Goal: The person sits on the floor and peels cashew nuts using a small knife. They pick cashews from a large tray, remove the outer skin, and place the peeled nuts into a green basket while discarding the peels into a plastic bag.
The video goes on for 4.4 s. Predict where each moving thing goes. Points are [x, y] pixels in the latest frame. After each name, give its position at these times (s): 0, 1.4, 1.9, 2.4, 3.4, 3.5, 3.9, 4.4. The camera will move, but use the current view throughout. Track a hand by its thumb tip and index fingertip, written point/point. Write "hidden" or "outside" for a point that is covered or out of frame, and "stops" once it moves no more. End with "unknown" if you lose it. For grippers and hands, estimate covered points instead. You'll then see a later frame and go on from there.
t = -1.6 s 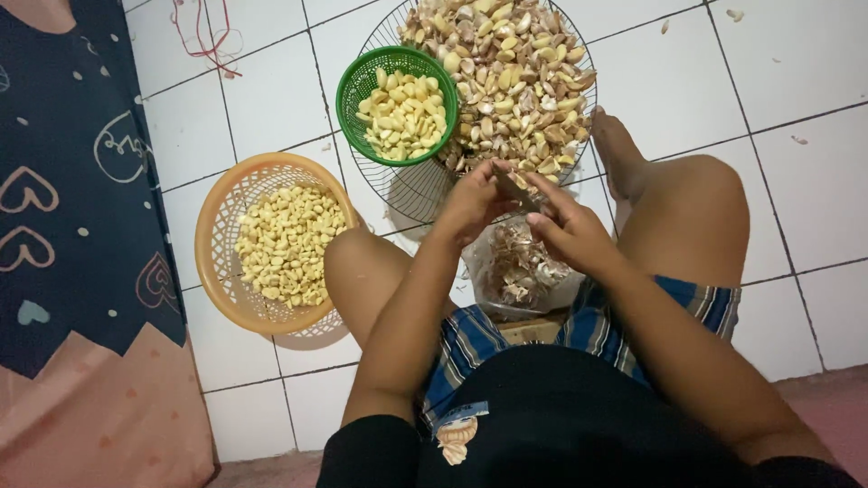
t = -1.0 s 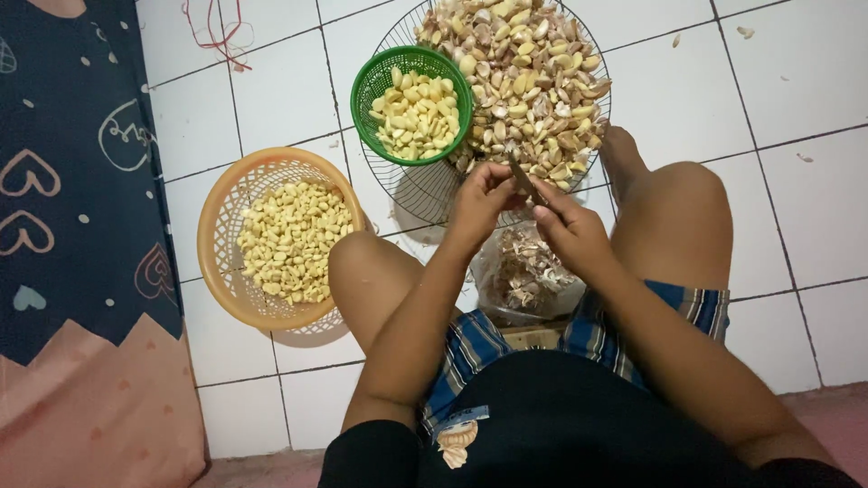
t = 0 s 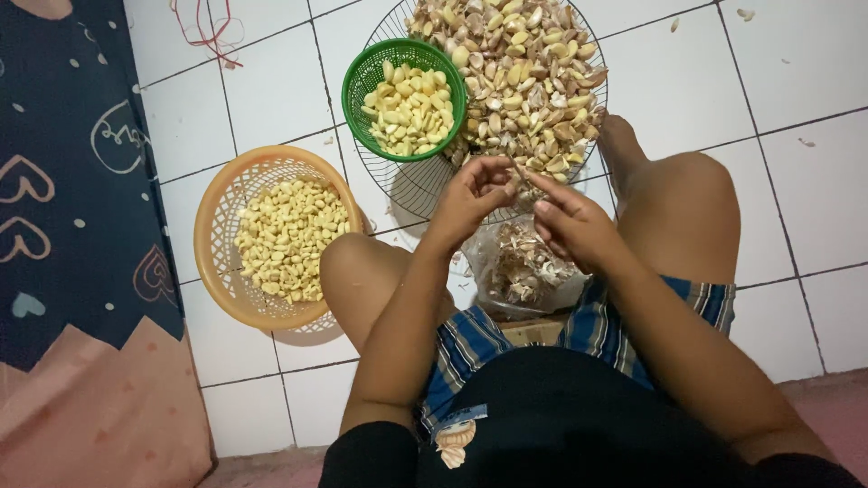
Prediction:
small knife: [523, 179] [545, 162] [524, 220] [520, 263] [532, 175] [526, 177] [514, 180] [527, 167]
pale cashew nut: hidden hidden hidden hidden [542, 175] [534, 174] [523, 185] [515, 186]
left hand: [512, 192]/[507, 160] [507, 186]/[508, 158] [443, 126]/[426, 100] [504, 178]/[506, 170] [535, 180]/[531, 165] [525, 177]/[524, 163] [510, 184]/[509, 177] [512, 190]/[510, 174]
right hand: [545, 207]/[534, 174] [559, 192]/[553, 158] [536, 238]/[521, 223] [549, 279]/[527, 266] [549, 205]/[550, 159] [541, 205]/[540, 162] [530, 204]/[517, 178] [543, 197]/[528, 170]

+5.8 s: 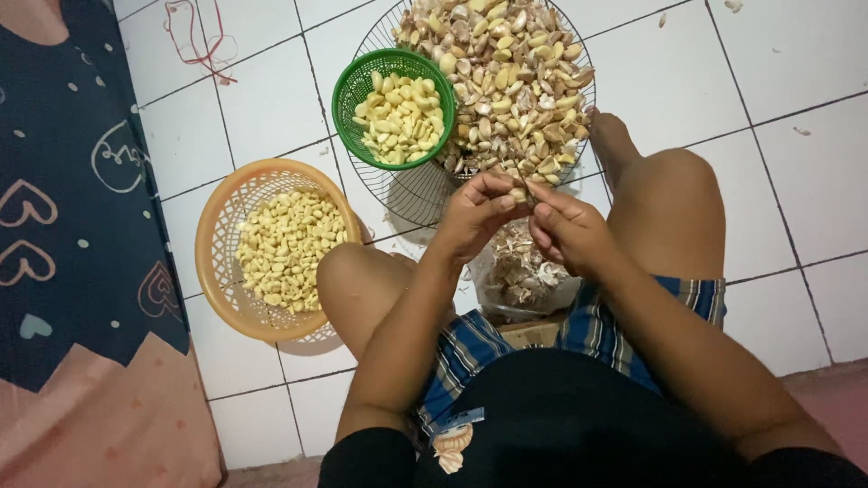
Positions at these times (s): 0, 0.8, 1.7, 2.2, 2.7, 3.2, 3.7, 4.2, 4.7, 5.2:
small knife: [525, 186] [531, 167] [530, 171] [523, 183] [516, 180] [510, 192] [513, 186] [532, 162] [519, 177] [524, 179]
pale cashew nut: [517, 194] [501, 187] [488, 193] [485, 194] [482, 193] [481, 196] [486, 200] [482, 194] [487, 196] hidden
left hand: [512, 197]/[508, 185] [495, 179]/[507, 173] [507, 190]/[508, 177] [512, 188]/[509, 177] [510, 187]/[499, 163] [506, 191]/[508, 177] [514, 195]/[508, 181] [507, 188]/[505, 171] [514, 193]/[506, 177] [516, 193]/[512, 179]
right hand: [542, 207]/[527, 180] [549, 196]/[537, 170] [547, 197]/[536, 172] [539, 203]/[527, 177] [533, 208]/[522, 172] [524, 217]/[514, 178] [536, 208]/[518, 184] [551, 199]/[542, 163] [545, 210]/[529, 182] [546, 207]/[531, 178]

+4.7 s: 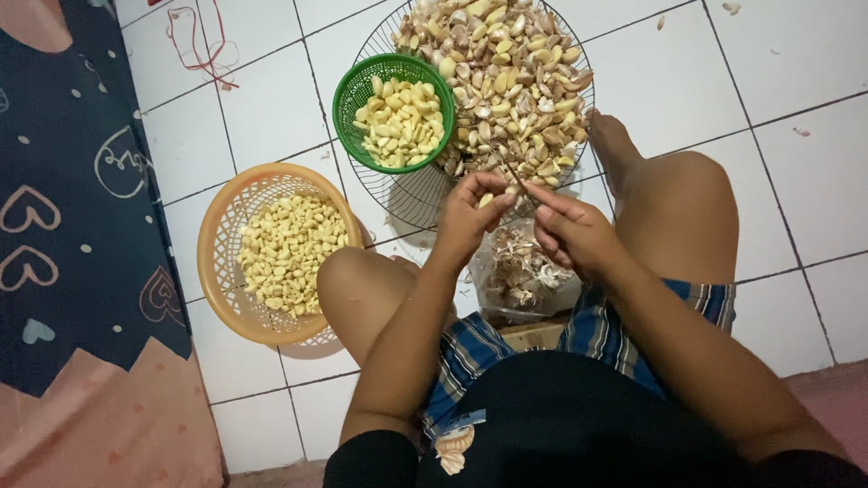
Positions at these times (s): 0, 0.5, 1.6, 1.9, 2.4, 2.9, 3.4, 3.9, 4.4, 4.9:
small knife: [517, 180] [522, 182] [536, 263] [528, 259] [554, 193] [502, 185] [499, 182] [510, 173] [495, 190] [495, 192]
pale cashew nut: hidden hidden hidden hidden hidden [513, 187] [505, 190] [503, 195] [497, 209] [495, 199]
left hand: [512, 196]/[504, 180] [515, 196]/[511, 182] [501, 182]/[496, 182] [522, 191]/[509, 188] [508, 177]/[494, 169] [509, 201]/[506, 179] [506, 205]/[493, 191] [508, 208]/[497, 184] [494, 195]/[499, 192] [501, 205]/[500, 198]
right hand: [543, 212]/[527, 185] [545, 210]/[529, 181] [549, 276]/[539, 266] [554, 275]/[536, 261] [556, 238]/[552, 187] [519, 219]/[516, 169] [519, 213]/[506, 177] [531, 204]/[517, 179] [510, 213]/[500, 185] [513, 218]/[505, 194]

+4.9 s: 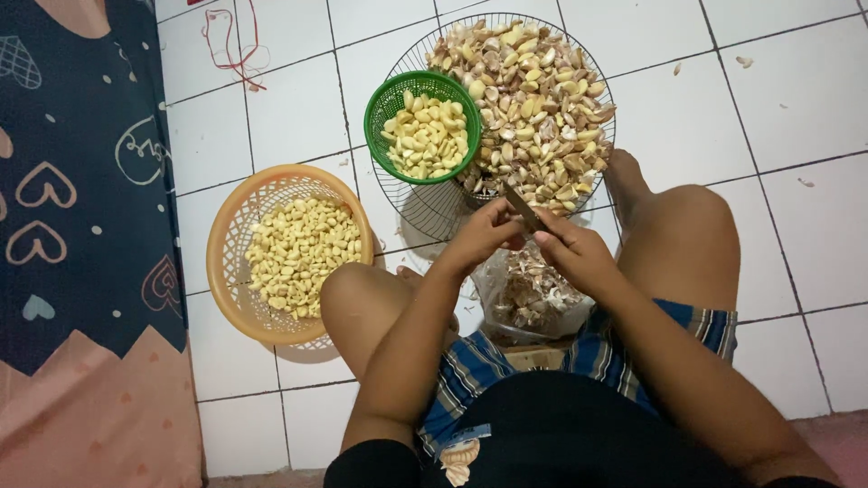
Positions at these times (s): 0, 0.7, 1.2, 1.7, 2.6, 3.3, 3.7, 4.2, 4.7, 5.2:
small knife: [522, 209] [519, 219] [524, 210] [520, 210] [533, 213] [559, 193] [555, 222] [554, 273] [557, 251] [558, 192]
pale cashew nut: [521, 215] [518, 201] hidden hidden [518, 210] [549, 211] [490, 169] hidden hidden hidden
left hand: [527, 222]/[525, 216] [514, 208]/[510, 190] [522, 211]/[519, 197] [522, 218]/[515, 205] [526, 225]/[517, 197] [543, 219]/[541, 203] [493, 175]/[490, 166] [510, 196]/[505, 195] [510, 214]/[504, 210] [537, 202]/[539, 188]
right hand: [538, 235]/[531, 211] [532, 246]/[528, 203] [539, 236]/[530, 197] [532, 239]/[522, 205] [549, 243]/[551, 192] [574, 222]/[567, 194] [556, 237]/[548, 217] [566, 293]/[549, 267] [571, 276]/[563, 241] [569, 227]/[578, 179]

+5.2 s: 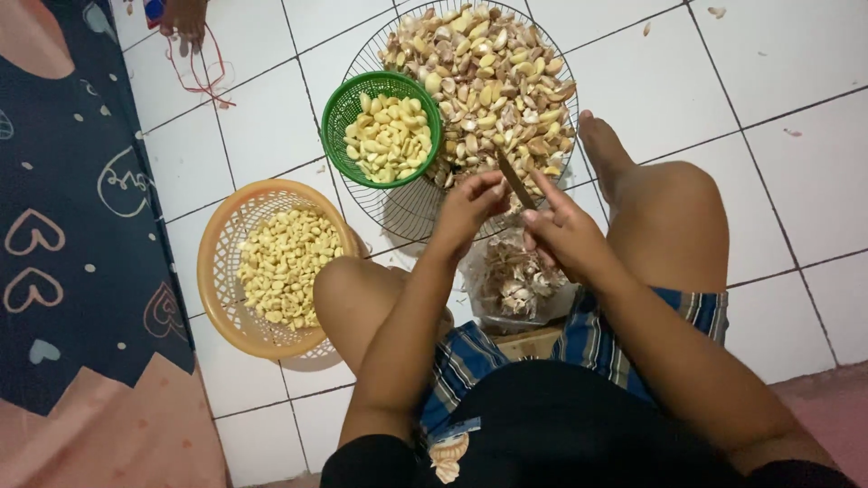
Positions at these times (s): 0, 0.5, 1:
small knife: [514, 180] [485, 194] [495, 183]
left hand: [500, 191]/[503, 176] [498, 209]/[495, 195] [506, 212]/[497, 202]
right hand: [528, 215]/[534, 165] [503, 223]/[495, 187] [514, 216]/[505, 184]

